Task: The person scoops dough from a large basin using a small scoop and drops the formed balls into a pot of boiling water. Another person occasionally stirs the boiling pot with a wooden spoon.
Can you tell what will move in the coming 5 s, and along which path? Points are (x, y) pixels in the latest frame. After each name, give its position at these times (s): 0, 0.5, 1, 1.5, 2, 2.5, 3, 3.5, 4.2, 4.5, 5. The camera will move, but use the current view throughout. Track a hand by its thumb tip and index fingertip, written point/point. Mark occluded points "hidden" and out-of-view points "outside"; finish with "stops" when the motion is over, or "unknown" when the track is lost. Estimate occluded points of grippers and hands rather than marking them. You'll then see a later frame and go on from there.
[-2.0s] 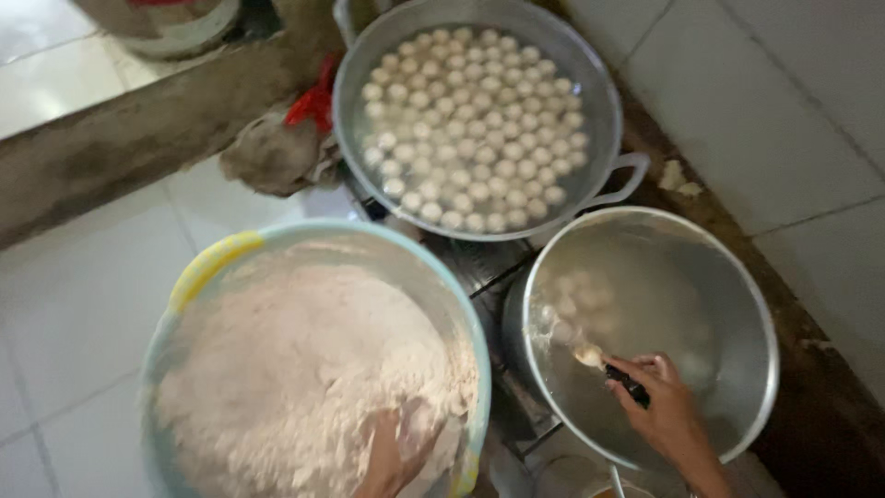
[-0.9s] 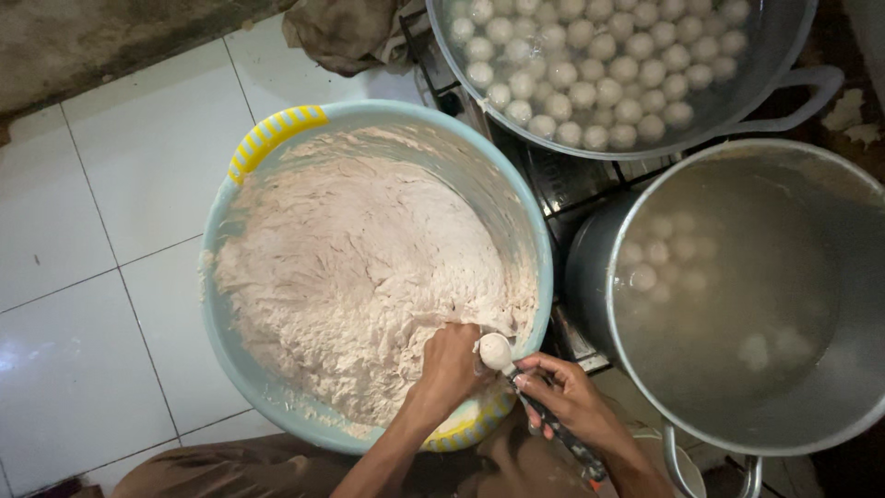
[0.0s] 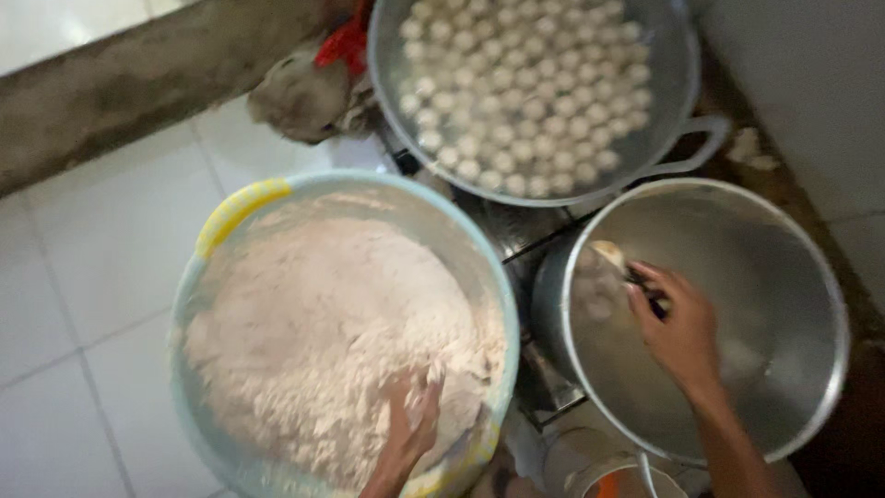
metal spoon with black handle: (633, 277) (500, 410) (517, 468) (645, 394) (643, 375) (505, 433) (526, 480) (618, 430) (553, 417) (506, 430) (527, 482)
pale dough ball: hidden (464, 388) (471, 417) (601, 366) hidden hidden hidden hidden hidden hidden hidden
pale dough ball: hidden hidden hidden hidden hidden (468, 407) (478, 425) (571, 410) hidden hidden hidden
pale dough ball: hidden hidden hidden hidden hidden hidden hidden hidden hidden (470, 405) (476, 428)
left hand: (445, 393)/(440, 385) (477, 394)/(474, 385) (471, 430)/(463, 410) (421, 414)/(413, 411) (423, 418)/(417, 406) (480, 413)/(475, 401) (474, 438)/(467, 420) (429, 426)/(423, 420) (455, 408)/(461, 411) (481, 413)/(476, 401) (470, 433)/(460, 412)
right hand: (629, 291)/(630, 265) (492, 424)/(494, 397) (498, 448)/(491, 442) (631, 401)/(621, 388) (641, 394)/(639, 362) (494, 444)/(498, 417) (506, 456)/(499, 448) (609, 435)/(595, 420) (548, 431)/(548, 403) (499, 442)/(498, 413) (508, 455)/(499, 452)

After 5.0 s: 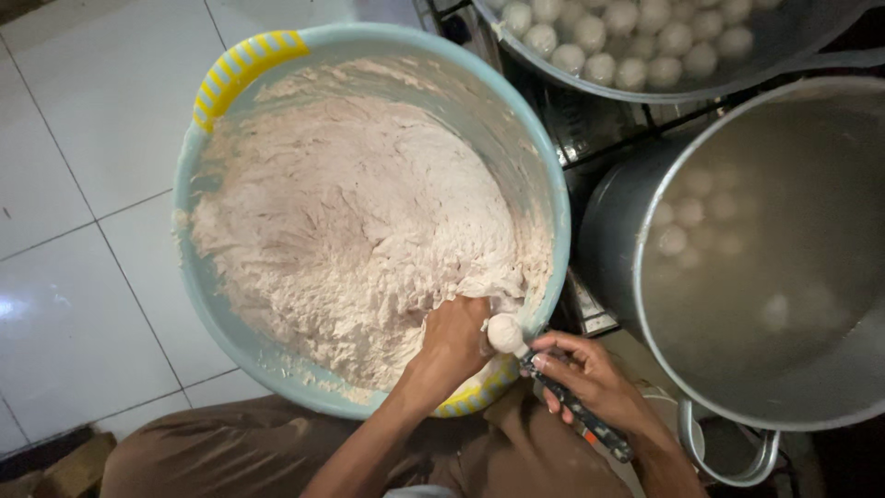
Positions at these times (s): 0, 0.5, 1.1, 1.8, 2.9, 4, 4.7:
metal spoon with black handle: (556, 389) (725, 295) (740, 302) (538, 334) (674, 327) (542, 350) (603, 375)
pale dough ball: (505, 332) (694, 261) hidden hidden hidden hidden hidden
pale dough ball: hidden hidden hidden (500, 306) (632, 290) hidden hidden
pale dough ball: hidden hidden hidden hidden hidden (505, 309) (556, 312)
left hand: (497, 335)/(488, 313) (432, 230)/(425, 227) (501, 306)/(504, 303) (517, 318)/(511, 304) (453, 300)/(446, 289) (512, 321)/(507, 300) (460, 310)/(461, 283)
right hand: (539, 362)/(527, 356) (719, 302)/(710, 286) (732, 310)/(738, 280) (529, 345)/(534, 315) (668, 326)/(646, 310) (531, 347)/(526, 324) (597, 351)/(578, 337)

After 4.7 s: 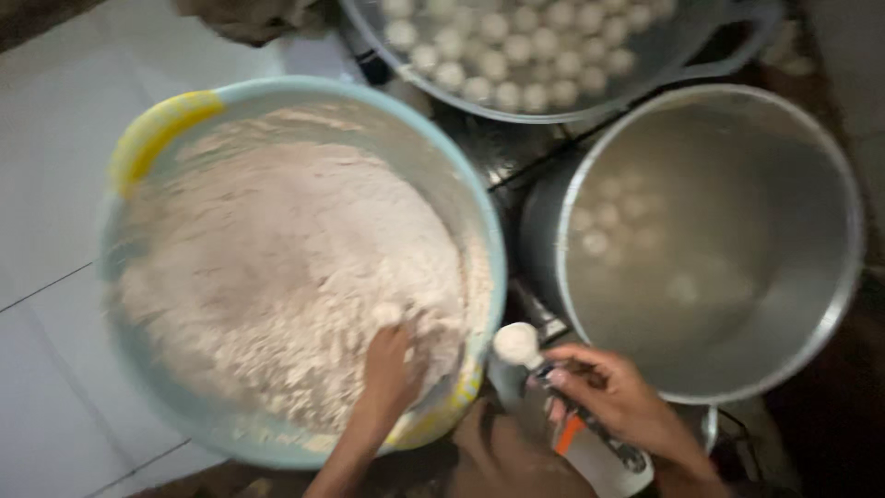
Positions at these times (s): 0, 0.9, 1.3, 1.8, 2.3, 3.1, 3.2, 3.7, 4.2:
metal spoon with black handle: (567, 400) (494, 360) (501, 387) (532, 415) (667, 298) (700, 303) (700, 330) (457, 346) (472, 372)
pale dough ball: hidden (459, 335) (457, 341) (476, 365) hidden hidden hidden hidden hidden
left hand: (425, 353)/(423, 326) (472, 344)/(462, 334) (458, 348)/(454, 336) (450, 361)/(440, 344) (421, 353)/(408, 340) (436, 287)/(429, 271) (427, 304)/(423, 285) (406, 315)/(414, 322) (436, 356)/(431, 346)
right hand: (558, 377)/(540, 365) (489, 371)/(492, 338) (490, 372)/(480, 358) (520, 393)/(505, 384) (666, 311)/(670, 285) (701, 323)/(710, 299) (691, 347)/(703, 317) (458, 361)/(457, 328) (458, 374)/(455, 355)

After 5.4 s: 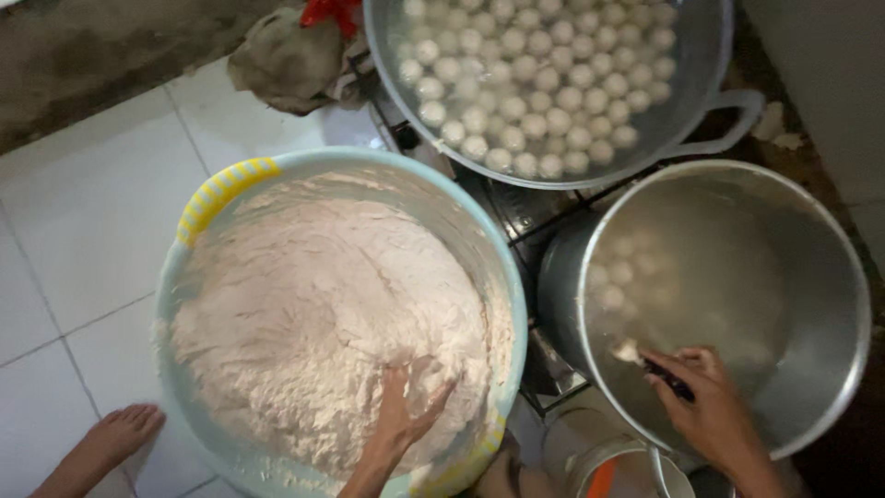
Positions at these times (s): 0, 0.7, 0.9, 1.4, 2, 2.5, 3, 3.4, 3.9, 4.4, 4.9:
metal spoon with black handle: (654, 368) (508, 396) (515, 429) (535, 435) (712, 336) outside (783, 364) (649, 325) (500, 375) (498, 415) (471, 406)
pale dough ball: hidden (472, 368) (472, 381) (480, 389) hidden hidden hidden hidden hidden hidden hidden
left hand: (441, 381)/(429, 360) (481, 374)/(476, 365) (473, 394)/(470, 376) (450, 373)/(444, 369) (405, 282)/(396, 272) (394, 263)/(386, 239) (442, 270)/(450, 262) (452, 353)/(443, 345) (468, 370)/(461, 365) (467, 391)/(464, 374) (440, 377)/(438, 359)
right hand: (651, 379)/(646, 349) (502, 402)/(498, 381) (504, 409)/(493, 399) (525, 415)/(509, 405) (706, 349)/(712, 313) outside (742, 347)/(759, 335) (645, 340)/(653, 310) (496, 393)/(501, 360) (487, 405)/(479, 390) (465, 419)/(461, 393)

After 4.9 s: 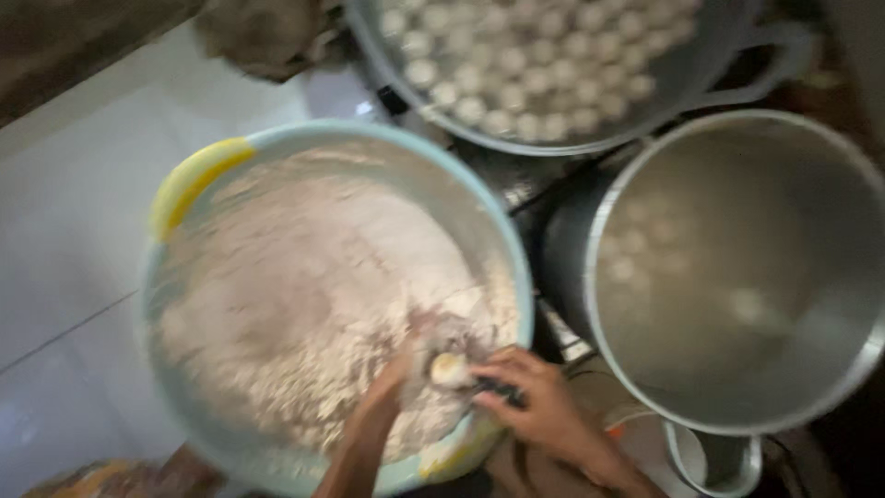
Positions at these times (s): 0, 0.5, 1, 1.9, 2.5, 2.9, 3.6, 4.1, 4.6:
metal spoon with black handle: (487, 385) (746, 277) (512, 375) (580, 406) (598, 322) (607, 280) (523, 379) (530, 409) (732, 236)
pale dough ball: hidden hidden (479, 347) (534, 359) hidden hidden hidden hidden hidden
pale dough ball: hidden hidden hidden hidden hidden hidden (480, 339) (477, 360) hidden
left hand: (455, 353)/(452, 334) (456, 349)/(452, 336) (493, 354)/(483, 345) (440, 345)/(435, 334) (435, 330)/(417, 320) (423, 299)/(410, 290) (486, 351)/(481, 338) (454, 334)/(440, 322) (407, 211)/(397, 211)
right hand: (481, 399)/(476, 372) (741, 293)/(752, 260) (506, 389)/(512, 360) (573, 388)/(556, 376) unknown

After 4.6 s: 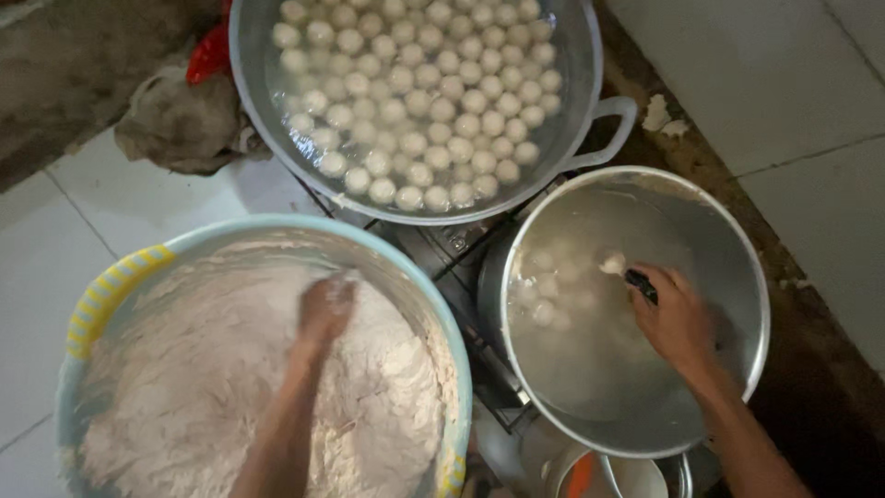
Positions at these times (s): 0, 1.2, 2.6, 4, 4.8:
metal spoon with black handle: (632, 277) (472, 463) (470, 436) (626, 327) (504, 402)
left hand: (352, 288)/(342, 289) (430, 436)/(424, 422) (438, 420)/(434, 409) (377, 398)/(373, 390) (399, 409)/(391, 394)
right hand: (633, 295)/(638, 275) (454, 449)/(449, 435) (464, 448)/(467, 415) (625, 339)/(627, 319) (506, 418)/(507, 386)

